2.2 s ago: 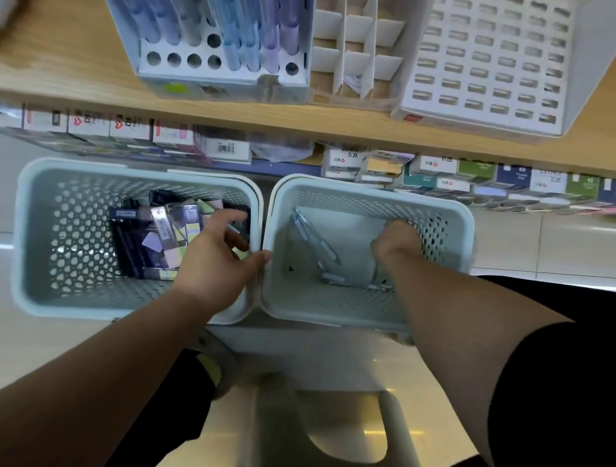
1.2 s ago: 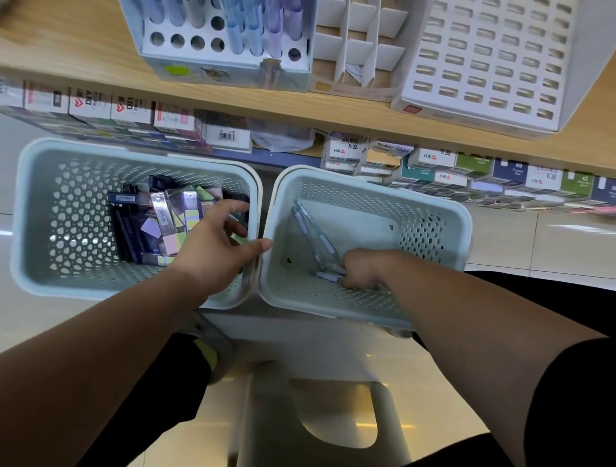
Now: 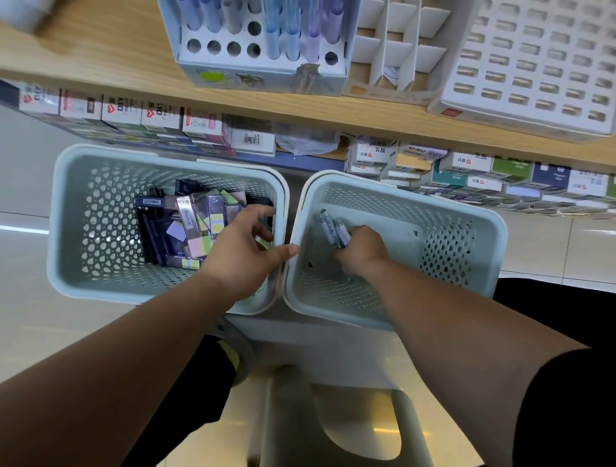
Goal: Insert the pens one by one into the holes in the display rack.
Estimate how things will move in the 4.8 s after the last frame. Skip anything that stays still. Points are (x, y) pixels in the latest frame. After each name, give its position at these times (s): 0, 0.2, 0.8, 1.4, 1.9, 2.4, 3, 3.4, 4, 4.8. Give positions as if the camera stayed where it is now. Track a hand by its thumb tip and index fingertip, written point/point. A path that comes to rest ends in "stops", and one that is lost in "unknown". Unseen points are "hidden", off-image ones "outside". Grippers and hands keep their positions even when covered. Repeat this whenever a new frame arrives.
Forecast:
periwinkle blue pen: hidden hidden (389, 143) (106, 1) outside outside outside hidden hidden hidden
light blue pen: (331, 229) (343, 242) (536, 388) hidden hidden hidden hidden hidden hidden outside
periwinkle blue pen: hidden hidden (481, 261) hidden hidden hidden hidden hidden hidden outside
left hand: (295, 243)/(275, 208) (297, 242)/(280, 216) (334, 262)/(342, 267) outside outside outside outside unknown
right hand: (339, 252)/(343, 249) (343, 257)/(354, 256) (375, 198)/(380, 197) unknown

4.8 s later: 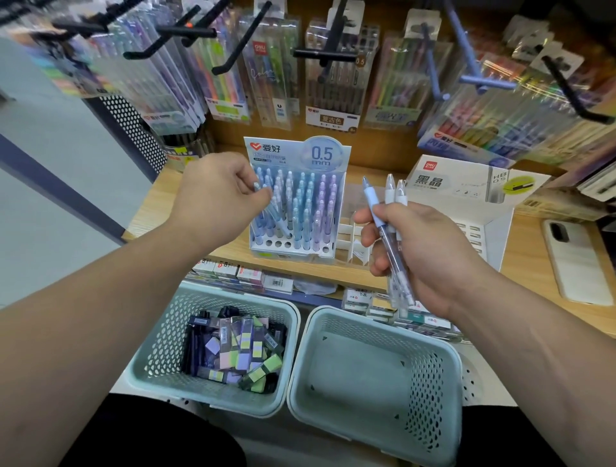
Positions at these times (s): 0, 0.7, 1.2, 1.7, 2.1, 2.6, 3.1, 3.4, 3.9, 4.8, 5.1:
light blue pen: (273, 212) (285, 228) hidden hidden hidden hidden hidden hidden hidden hidden hidden
periwinkle blue pen: (388, 241) (394, 241) (366, 228) (320, 198) (233, 199) (255, 218) (257, 221) hidden hidden hidden hidden
white pen: (391, 200) (397, 201) (400, 232) (396, 232) (397, 240) (401, 237) (381, 250) (367, 237) (354, 214) (266, 171) (281, 197)
white pen: (402, 201) (408, 205) (411, 237) (404, 237) (407, 245) (411, 245) (388, 256) (378, 251) (370, 241) (398, 268) (400, 269)
left hand: (267, 188)/(252, 192) (284, 214)/(270, 216) (339, 208)/(325, 232) (293, 201)/(294, 203) (242, 206)/(237, 205) (253, 209)/(249, 213) (264, 201)/(255, 202) (271, 191)/(256, 193) (314, 239)/(318, 235) (249, 146)/(255, 151) (268, 167)/(269, 175)
right hand: (374, 207)/(353, 222) (379, 204)/(361, 221) (370, 199)/(359, 208) (370, 195)/(360, 201) (373, 200)/(359, 217) (377, 199)/(364, 219) (385, 196)/(358, 217) (387, 187)/(350, 212) (384, 182)/(359, 197) (392, 179)/(361, 208) (389, 179)/(359, 208)

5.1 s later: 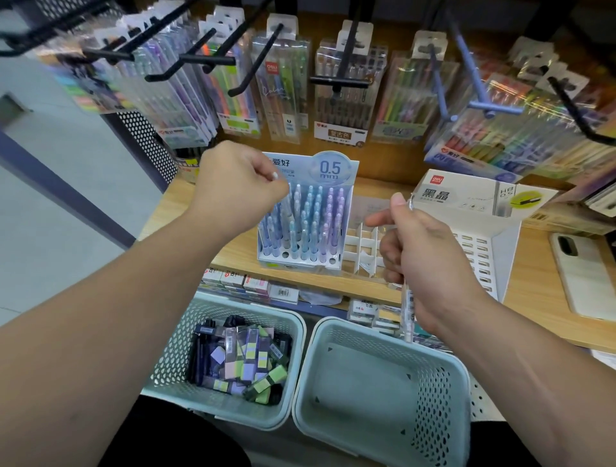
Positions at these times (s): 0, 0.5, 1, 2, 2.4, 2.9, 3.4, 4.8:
white pen: (290, 210) (292, 221) (293, 229) hidden hidden hidden hidden hidden
white pen: (408, 284) (417, 283) (413, 272) (303, 204) (253, 220) (270, 235) (278, 232) hidden
left hand: (278, 181)/(278, 189) (292, 199)/(284, 208) (304, 208)/(292, 210) (278, 194)/(282, 195) (253, 214)/(258, 217) (266, 218)/(271, 227) (271, 228)/(273, 220) (251, 245)/(265, 213)
right hand: (397, 195)/(367, 222) (404, 195)/(375, 221) (407, 194)/(373, 222) (341, 209)/(344, 225) (339, 220)/(346, 211) (345, 216)/(343, 213) (347, 212)/(341, 214) (340, 202)/(325, 218)

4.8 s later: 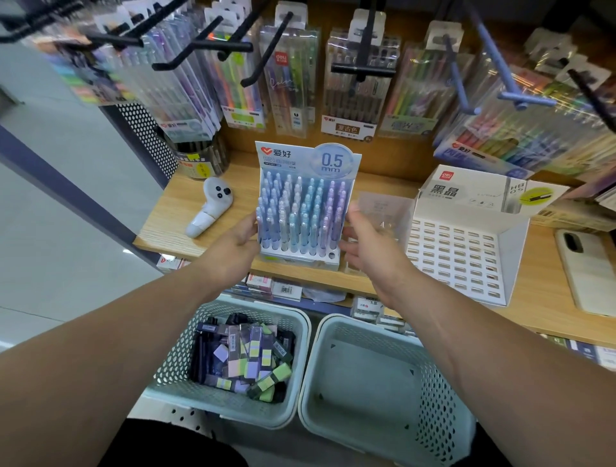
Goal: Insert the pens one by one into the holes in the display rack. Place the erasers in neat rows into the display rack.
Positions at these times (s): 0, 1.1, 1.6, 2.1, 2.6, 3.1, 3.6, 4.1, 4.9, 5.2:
bunch of green and purple eraser cases: (269, 366) (269, 366) (270, 366) (271, 363) (277, 364) (278, 370) (279, 368) (276, 369) (275, 359) (258, 353)
purple-capped eraser case: hidden hidden hidden hidden hidden hidden hidden hidden (286, 364) (267, 357)
left hand: (256, 243)/(270, 210) (225, 358)/(215, 342) (273, 337)/(229, 338) (272, 342)/(244, 344) (284, 344)/(262, 346) (292, 352)/(283, 355) (298, 357)/(293, 356) (292, 381)/(291, 367) (285, 363)/(285, 361) (273, 359)/(276, 355)
right hand: (350, 198)/(334, 215) (298, 336)/(311, 324) (304, 338)/(310, 322) (301, 346)/(311, 320) (308, 350)/(309, 324) (309, 347)/(309, 324) (310, 343)/(308, 322) (309, 341)/(308, 322) (309, 339)/(308, 323) (296, 330)/(290, 336)

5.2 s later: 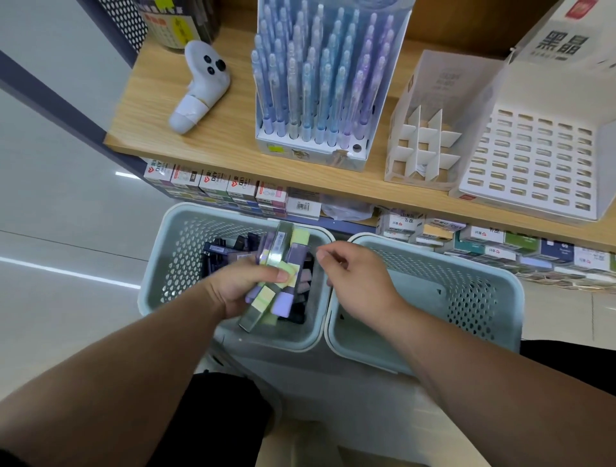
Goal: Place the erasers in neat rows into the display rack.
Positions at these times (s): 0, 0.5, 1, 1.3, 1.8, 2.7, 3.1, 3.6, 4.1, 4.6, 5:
bunch of green and purple eraser cases: (276, 276) (115, 260) (123, 277) (137, 276) (137, 278) (200, 96) (505, 116) (450, 80) (415, 98) (355, 105) (332, 63)
pink-capped eraser case: hidden hidden hidden hidden (260, 264) (587, 69) hidden outside outside (545, 47) (503, 62)
pink-capped eraser case: hidden hidden hidden hidden hidden (513, 188) outside (513, 60) (462, 86) (400, 103) (384, 55)
purple-capped eraser case: (289, 281) (136, 262) (144, 271) (155, 270) (157, 273) (263, 122) (581, 101) (497, 85) (444, 91) (383, 89) (363, 71)
left hand: (296, 283)/(298, 278) (129, 269)/(152, 255) (134, 275)/(155, 267) (148, 275)/(167, 263) (146, 273)/(167, 265) (294, 129)/(274, 99) outside/(544, 77) (491, 54)/(502, 68) (493, 5)/(456, 89) (411, 64)/(378, 103) (373, 14)/(358, 38)
right hand: (322, 251)/(314, 257) (271, 248)/(269, 251) (276, 269)/(275, 250) (268, 276)/(273, 260) (265, 267)/(270, 266) (506, 143)/(474, 137) outside outside/(504, 24) (490, 6)/(457, 54) (521, 32)/(528, 21) (498, 31)/(505, 20)

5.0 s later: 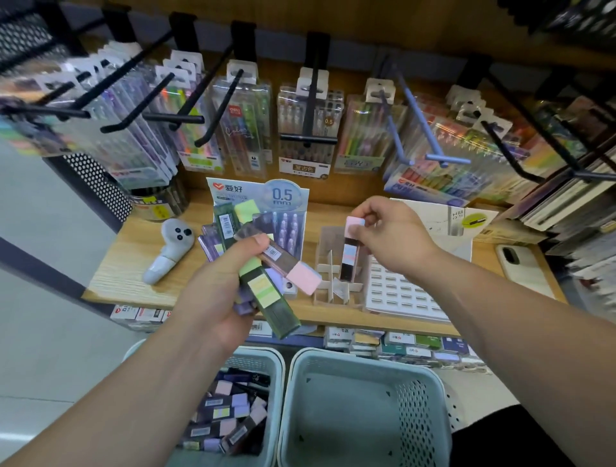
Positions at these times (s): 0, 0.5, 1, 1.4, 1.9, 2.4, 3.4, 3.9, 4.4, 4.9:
bunch of green and purple eraser cases: (250, 265) (256, 269) (260, 273) (265, 276) (260, 264) (280, 272) (266, 271) (263, 275) (298, 287) (303, 279)
pink-capped eraser case: (350, 248) (329, 241) (326, 247) (325, 247) (325, 247) (325, 247) (325, 247) (325, 247) hidden hidden
pink-capped eraser case: (279, 258) (284, 264) (285, 270) (293, 271) (281, 246) (291, 230) (339, 242) (332, 242) hidden hidden
purple-capped eraser case: (269, 267) (272, 269) (274, 273) (281, 275) (277, 262) (292, 259) (282, 260) (279, 265) (315, 272) (352, 249)
left hand: (270, 241)/(264, 250) (279, 247)/(273, 249) (289, 252)/(275, 254) (287, 252)/(287, 262) (275, 235)/(282, 248) (299, 254)/(297, 253) (286, 254)/(281, 252) (281, 257)/(274, 251) (327, 274)/(317, 270) (333, 272)/(323, 264)
right hand: (352, 225)/(352, 221) (329, 227)/(336, 228) (329, 231)/(330, 231) (318, 209)/(320, 208) (299, 261)/(296, 247) (310, 235)/(305, 228) (345, 230)/(335, 216) (337, 237)/(330, 231) (301, 247)/(316, 234) (345, 223)/(345, 215)

